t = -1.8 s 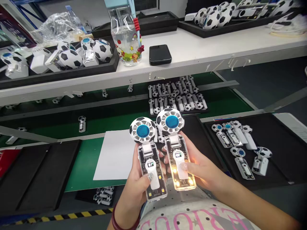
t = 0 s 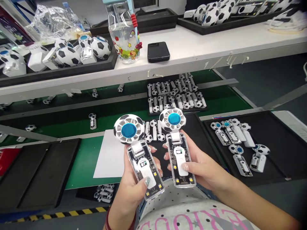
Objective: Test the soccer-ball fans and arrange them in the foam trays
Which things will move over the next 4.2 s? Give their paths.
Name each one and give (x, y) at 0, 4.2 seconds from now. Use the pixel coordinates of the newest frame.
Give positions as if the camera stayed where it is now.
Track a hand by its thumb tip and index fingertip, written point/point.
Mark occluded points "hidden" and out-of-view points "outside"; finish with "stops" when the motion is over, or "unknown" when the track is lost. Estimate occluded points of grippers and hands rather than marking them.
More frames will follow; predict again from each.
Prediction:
soccer-ball handheld fan: (139, 158) (128, 120)
left hand: (150, 177)/(140, 145) (132, 130)/(127, 127)
right hand: (181, 164)/(175, 130) (138, 118)/(145, 114)

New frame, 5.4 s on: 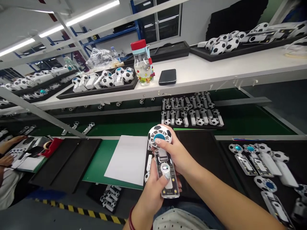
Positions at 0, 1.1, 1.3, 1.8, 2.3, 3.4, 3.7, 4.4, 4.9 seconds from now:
soccer-ball handheld fan: (164, 162) (113, 154) (111, 150) (136, 156) (159, 161) hidden hidden hidden hidden
soccer-ball handheld fan: (107, 80) (107, 80) (107, 80) (107, 80) (107, 80) (107, 80) (107, 80) (95, 76) (103, 81)
soccer-ball handheld fan: (119, 76) (119, 76) (119, 76) (119, 76) (119, 76) (119, 76) (119, 76) (119, 76) (110, 76)
left hand: (168, 172)/(163, 155) (105, 162)/(121, 145) (102, 156)/(119, 142) (95, 140)/(105, 133) (99, 141)/(103, 140) (74, 126)/(80, 125) (73, 94)/(78, 89) (93, 82)/(96, 73) (101, 86)/(102, 78)
right hand: (155, 139)/(158, 126) (108, 144)/(110, 146) (107, 141)/(108, 144) unknown

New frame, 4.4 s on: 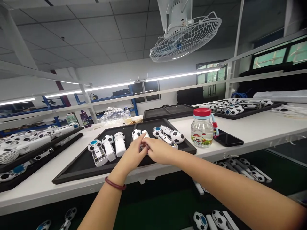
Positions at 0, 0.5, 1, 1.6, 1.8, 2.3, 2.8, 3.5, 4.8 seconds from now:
soccer-ball handheld fan: (109, 148) (109, 148) (109, 148) (109, 148) (109, 148) (109, 148) (109, 148) (109, 139) hidden
soccer-ball handheld fan: (120, 144) (120, 144) (120, 144) (120, 144) (120, 144) (120, 144) (120, 144) (120, 144) (111, 143)
soccer-ball handheld fan: (137, 135) (137, 135) (137, 135) (137, 135) (137, 135) (137, 135) (137, 134) (138, 129) (138, 129)
soccer-ball handheld fan: (146, 137) (147, 142) (146, 138) (146, 139) (146, 140) (145, 143) (145, 139) (144, 129) (144, 129)
soccer-ball handheld fan: (164, 137) (159, 136) (154, 138) (154, 138) (154, 138) (154, 138) (153, 137) (151, 126) (151, 127)
soccer-ball handheld fan: (174, 135) (174, 135) (169, 132) (171, 129) (165, 129) (163, 135) (160, 136) (157, 125) (158, 127)
left hand: (147, 147)/(147, 135) (149, 150)/(149, 139) (157, 148)/(153, 137) (156, 145)/(151, 137) (153, 147)/(148, 136) (146, 152)/(141, 137) (142, 149)/(142, 134) (133, 135)/(129, 131) (118, 151)/(113, 142)
right hand: (151, 149)/(144, 145) (163, 146)/(162, 134) (167, 140)/(162, 133) (170, 123)/(169, 112) (164, 114)/(165, 114) (167, 138)/(166, 134) (156, 150)/(155, 132) (151, 127)/(154, 118) unknown

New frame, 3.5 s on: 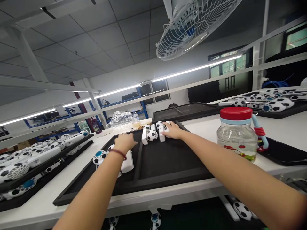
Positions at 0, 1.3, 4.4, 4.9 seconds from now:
soccer-ball handheld fan: (100, 160) (102, 162) (130, 143) (130, 143)
soccer-ball handheld fan: (113, 149) hidden (178, 127) (178, 127)
soccer-ball handheld fan: (127, 161) (115, 155) (140, 138) (140, 138)
left hand: (141, 144)/(136, 138) (123, 165)/(118, 152) unknown

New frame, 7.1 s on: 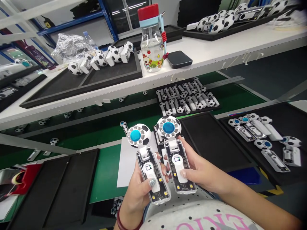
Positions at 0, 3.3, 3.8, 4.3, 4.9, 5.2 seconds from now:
soccer-ball handheld fan: (148, 164) (35, 43) (59, 64) (68, 68) stops
soccer-ball handheld fan: (176, 155) hidden hidden hidden (182, 158) (182, 158)
soccer-ball handheld fan: hidden (136, 114) (135, 114) (134, 115) (104, 125) (113, 132)
left hand: (155, 178)/(155, 157) (38, 44)/(13, 25) (61, 52)/(55, 46) (57, 56)/(54, 57) (128, 124)/(130, 122) (136, 127)/(135, 125)

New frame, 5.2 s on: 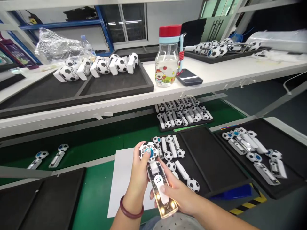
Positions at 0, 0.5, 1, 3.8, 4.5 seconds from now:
soccer-ball handheld fan: (157, 179) hidden hidden (224, 153) (200, 169)
left hand: (149, 149)/(145, 144) (162, 157)/(154, 147) (167, 163)/(157, 149) unknown
right hand: (161, 186)/(157, 160) (180, 205)/(167, 165) (193, 224)/(173, 169) (206, 149)/(204, 146) (204, 182)/(194, 182)

